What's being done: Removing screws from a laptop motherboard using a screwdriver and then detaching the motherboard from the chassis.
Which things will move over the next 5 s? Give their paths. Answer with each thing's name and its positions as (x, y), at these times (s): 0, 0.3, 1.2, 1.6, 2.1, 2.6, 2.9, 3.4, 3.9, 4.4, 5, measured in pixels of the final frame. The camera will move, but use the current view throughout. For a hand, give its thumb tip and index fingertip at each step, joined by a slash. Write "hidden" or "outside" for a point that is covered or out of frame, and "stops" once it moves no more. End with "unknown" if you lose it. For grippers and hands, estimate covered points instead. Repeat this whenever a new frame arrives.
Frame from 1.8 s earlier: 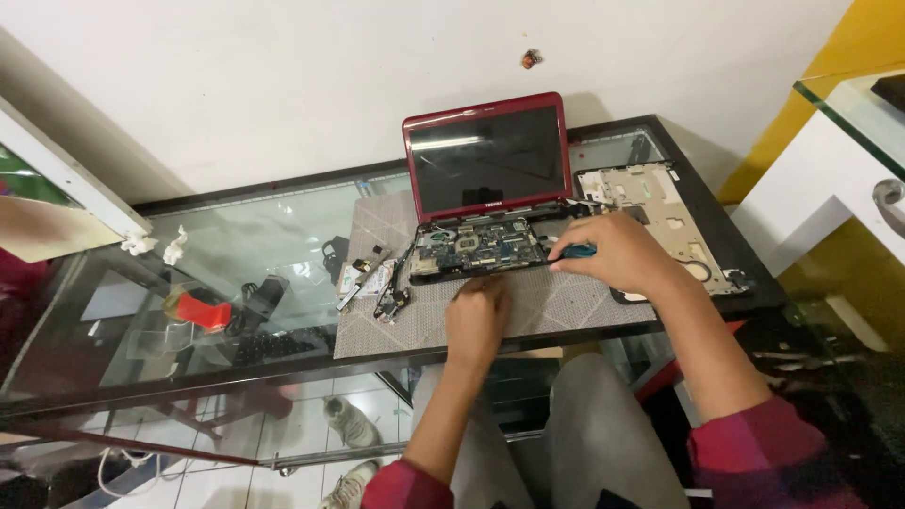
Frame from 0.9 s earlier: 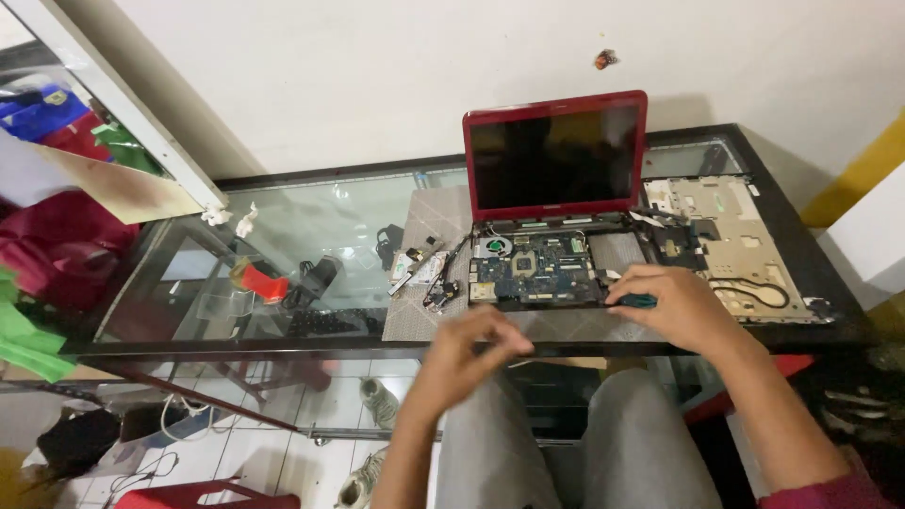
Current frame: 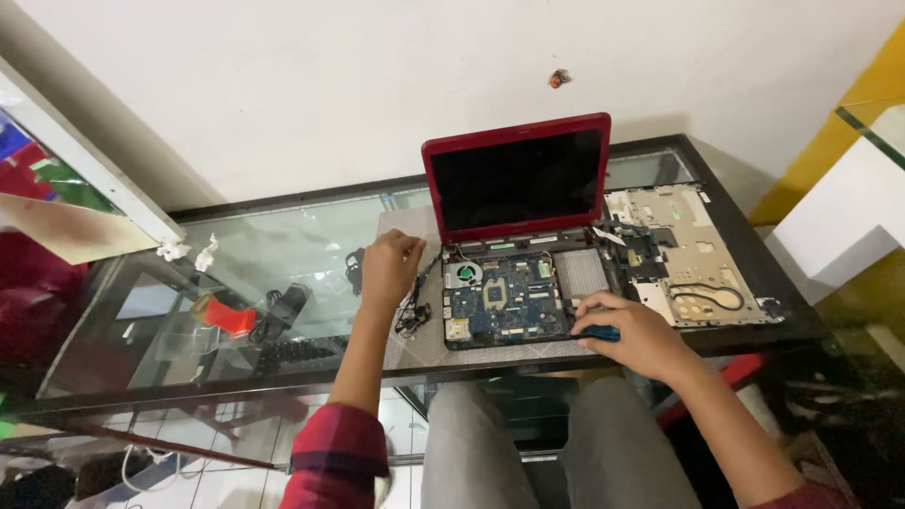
teal-handled screwdriver: (600, 332) (595, 333) (599, 309) (573, 294) (626, 252) (628, 228) (635, 199) (548, 256) (539, 295) (596, 276) (608, 270)
small circuit board with ribbon cable: (621, 235) (621, 235) (621, 235) (621, 235) (613, 231) (611, 231) (608, 208) (497, 280) (479, 293) (513, 279) (526, 271)
left hand: (425, 244)/(421, 249) (522, 336)/(517, 295) (530, 339)/(519, 300) (515, 321)/(494, 286) (473, 299)/(477, 294) (473, 301)/(477, 295) (470, 297)/(476, 295) (483, 289)/(499, 278) (460, 271)/(470, 275) (470, 280)/(474, 269) (502, 289)/(501, 272)
right hand: (581, 344)/(573, 336) (576, 345)/(572, 336) (579, 313)/(577, 311) (563, 300)/(558, 288) (610, 257)/(615, 251) (608, 236)/(612, 231) (602, 202)/(603, 199) (512, 261)/(511, 271) (494, 306)/(490, 297) (543, 274)/(541, 263) (564, 255)/(554, 248)

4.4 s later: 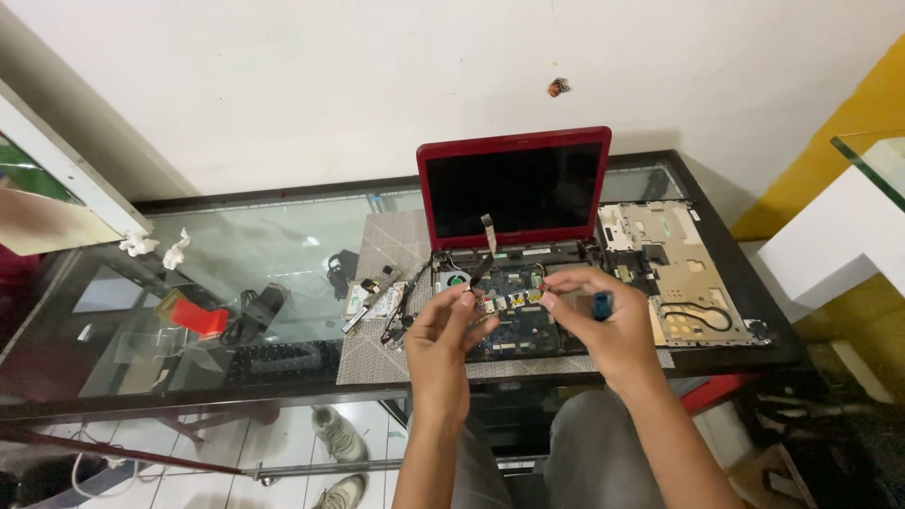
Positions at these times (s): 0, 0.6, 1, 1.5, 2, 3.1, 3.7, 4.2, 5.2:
teal-handled screwdriver: (601, 304) (613, 298) (608, 298) (578, 312) (585, 302) (589, 306) (632, 270) (655, 251) (652, 276)
small circuit board with ribbon cable: (511, 300) (526, 291) (530, 287) (544, 284) (538, 294) (526, 303) (407, 309) (416, 301) (404, 311)
left hand: (468, 301)/(471, 289) (502, 313)/(501, 295) (504, 303)/(504, 288) (533, 302)/(511, 249) (512, 303)/(516, 297) (497, 306)/(499, 294) (390, 300)/(403, 310) (402, 303)/(385, 294) (473, 319)/(470, 308)
right hand: (545, 299)/(544, 286) (568, 280)/(557, 271) (565, 278)/(552, 272) (531, 307)/(528, 302) (535, 301)/(538, 289) (550, 294)/(548, 323) (608, 268)/(600, 272) (636, 253)/(655, 249) (638, 280)/(640, 277)

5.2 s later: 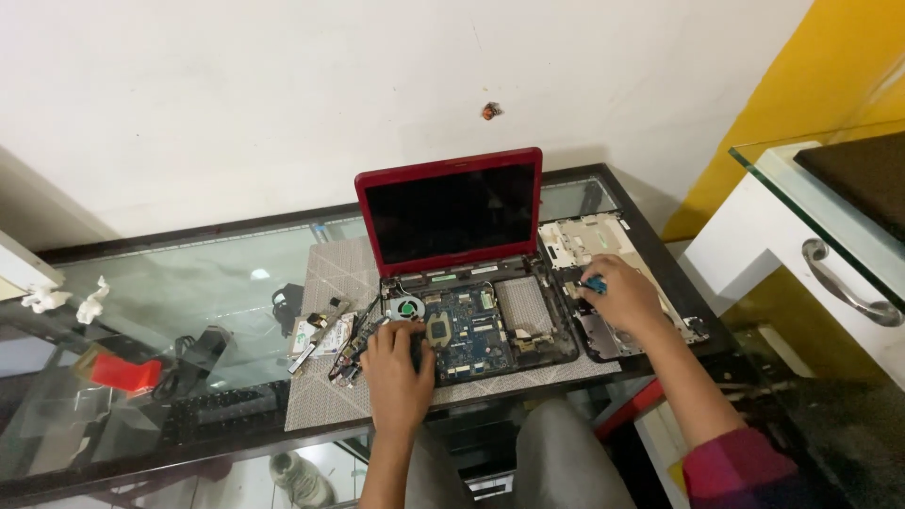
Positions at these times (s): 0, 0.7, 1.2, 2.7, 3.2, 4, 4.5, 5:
red laptop with open chassis: (460, 273) (458, 274) (464, 278) (511, 231) (470, 261) (432, 297) (428, 307) (462, 304)
teal-handled screwdriver: (594, 284) (548, 236) (568, 221) (551, 90) (498, 76) (553, 215) (558, 242) (563, 265)
left hand: (425, 344)/(421, 333) (415, 347)/(422, 349) (419, 346)/(422, 346) (458, 305)/(450, 278) (432, 303)/(424, 298) (376, 328)/(367, 315) (384, 346)/(369, 357) (438, 372)/(436, 368)
right hand: (581, 289)/(584, 286) (526, 244)/(547, 212) (536, 213)/(550, 197) (522, 93)/(553, 119) (498, 114)/(526, 81) (522, 203)/(530, 204) (522, 278)/(521, 270) (544, 258)/(547, 249)

